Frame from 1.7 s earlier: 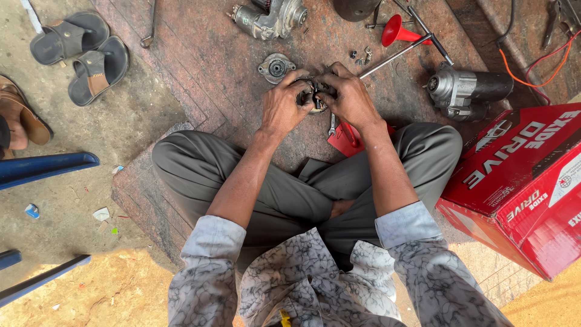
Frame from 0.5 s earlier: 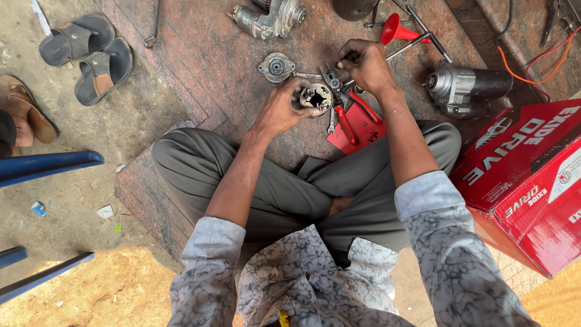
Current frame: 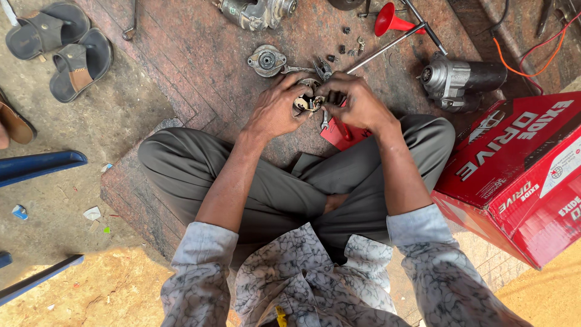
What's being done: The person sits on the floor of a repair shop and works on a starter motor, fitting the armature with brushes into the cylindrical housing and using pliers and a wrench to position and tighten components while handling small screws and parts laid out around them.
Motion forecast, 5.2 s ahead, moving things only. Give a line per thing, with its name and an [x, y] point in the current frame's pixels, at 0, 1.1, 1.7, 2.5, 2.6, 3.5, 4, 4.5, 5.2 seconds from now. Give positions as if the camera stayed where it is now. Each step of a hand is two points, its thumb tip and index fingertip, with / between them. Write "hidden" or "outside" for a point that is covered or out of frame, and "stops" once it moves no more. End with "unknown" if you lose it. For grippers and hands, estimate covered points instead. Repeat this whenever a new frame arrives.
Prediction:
left hand: [307, 116]/[305, 97] [306, 121]/[299, 92] [305, 100]/[300, 97] [309, 111]/[302, 95] [308, 113]/[300, 98] [313, 116]/[304, 96] [301, 116]/[303, 98] [304, 117]/[307, 101] [300, 118]/[291, 66]
right hand: [328, 110]/[321, 92] [318, 115]/[318, 98] [314, 115]/[312, 99] [332, 96]/[324, 83] [321, 112]/[317, 99] [333, 80]/[332, 75] [326, 104]/[314, 86] [325, 104]/[317, 88] [316, 112]/[310, 100]

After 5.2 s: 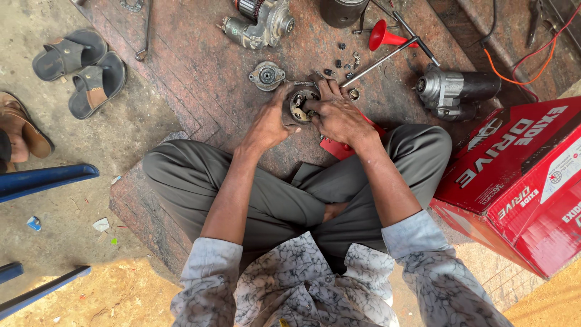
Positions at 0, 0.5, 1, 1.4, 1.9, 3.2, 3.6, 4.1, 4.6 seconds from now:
dark cylindrical motor housing: [300, 105] [303, 107] [304, 104] [303, 105] [308, 101] [307, 104] [307, 107] [312, 110] [312, 111]
left hand: [299, 130]/[290, 80] [305, 126]/[298, 86] [304, 117]/[301, 83] [309, 127]/[302, 83] [307, 123]/[304, 86] [301, 129]/[304, 108] [309, 129]/[295, 87] [309, 131]/[301, 93] [308, 132]/[300, 92]
right hand: [315, 124]/[309, 111] [309, 116]/[308, 109] [311, 113]/[311, 93] [310, 109]/[310, 95] [332, 99]/[327, 85] [322, 121]/[312, 105] [321, 128]/[314, 110] [326, 130]/[315, 117] [319, 133]/[313, 118]

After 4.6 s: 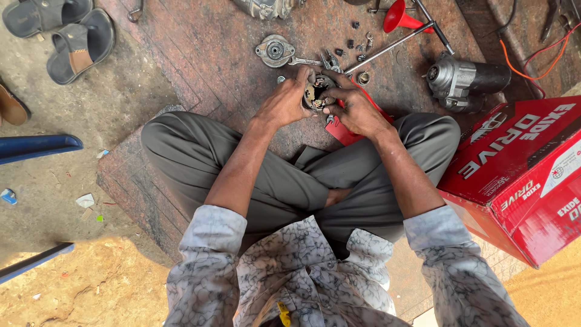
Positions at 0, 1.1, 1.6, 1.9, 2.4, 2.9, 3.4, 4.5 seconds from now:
left hand: [313, 114]/[308, 72] [324, 109]/[318, 99] [320, 109]/[320, 95] [313, 120]/[314, 73] [311, 118]/[314, 73] [312, 116]/[313, 73] [312, 116]/[310, 79] [318, 83]/[311, 76]

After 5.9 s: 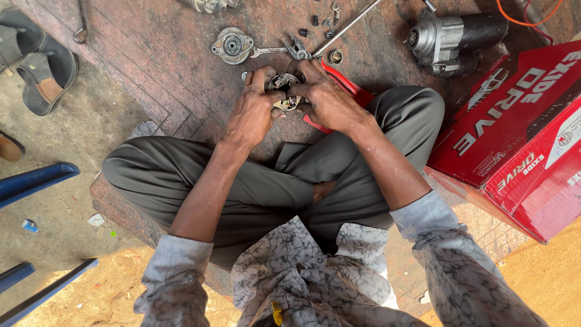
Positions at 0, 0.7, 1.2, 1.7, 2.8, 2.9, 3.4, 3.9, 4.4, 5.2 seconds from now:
round brush holder plate: [287, 94] [291, 90] [294, 84] [294, 82] [297, 82] [299, 81] [300, 76] stops
left hand: [277, 115]/[283, 96] [281, 111]/[290, 91] [284, 68]/[275, 51] [286, 65]/[279, 51] [289, 65]/[274, 62] [287, 67]/[277, 63] [284, 70]/[284, 68] [282, 74]/[281, 71] [278, 76]/[277, 72] [284, 77]/[280, 78]
right hand: [300, 111]/[290, 95] [298, 86]/[298, 63] [300, 70]/[292, 58] [302, 78]/[293, 62] [305, 64]/[302, 54] [309, 64]/[306, 56] [314, 63]/[311, 56] [318, 76]/[319, 68] [308, 91]/[303, 74] [303, 99]/[306, 86]

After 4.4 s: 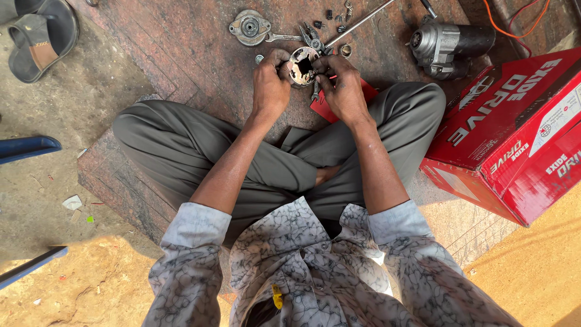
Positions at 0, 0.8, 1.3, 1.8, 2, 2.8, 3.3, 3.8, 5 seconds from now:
round brush holder plate: [304, 65] [306, 65] [305, 63] [306, 67] [304, 68] [307, 69] [316, 72] [313, 73] [352, 15]
left hand: [290, 63]/[289, 59] [295, 65]/[291, 65] [299, 61]/[292, 64] [298, 62]/[298, 62] [293, 66]/[291, 63] [293, 63]/[290, 54] [302, 77]/[298, 69] [299, 88]/[300, 75] [306, 97]/[304, 81]
right hand: [318, 79]/[316, 62] [312, 86]/[317, 74] [319, 87]/[309, 77] [325, 63]/[321, 55] [318, 57]/[318, 55] [322, 66]/[320, 60] [331, 81]/[326, 72] [323, 80]/[323, 69] [357, 28]/[370, 17]

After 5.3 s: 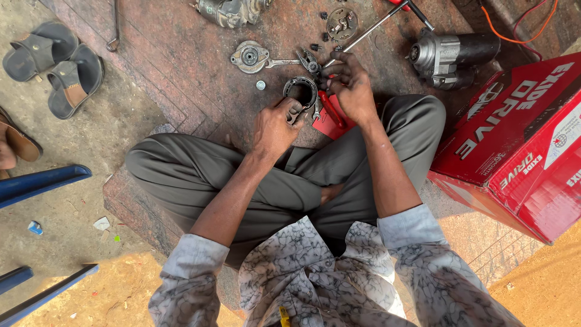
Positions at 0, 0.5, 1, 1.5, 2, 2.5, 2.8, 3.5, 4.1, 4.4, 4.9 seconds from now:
dark cylindrical motor housing: [300, 94] [300, 94] [300, 94] [303, 95] [301, 95] [300, 94] [299, 96] [321, 76] [307, 82] [297, 89] [277, 99]
left hand: [303, 119]/[298, 108] [305, 120]/[301, 109] [303, 107]/[293, 92] [295, 89]/[301, 77] [300, 102]/[294, 82] [292, 116]/[285, 86] [284, 112]/[284, 77] [304, 114]/[303, 61] [276, 87]/[289, 67] [271, 92]/[281, 72] [248, 108]/[259, 83]
right hand: [332, 83]/[334, 53] [310, 114]/[306, 72] [309, 117]/[305, 72] [305, 120]/[305, 72] [306, 123]/[305, 72] [307, 80]/[308, 67] [299, 116]/[305, 72] [350, 55]/[320, 61] [325, 66]/[319, 66] [297, 90]/[317, 62] [280, 122]/[283, 70]

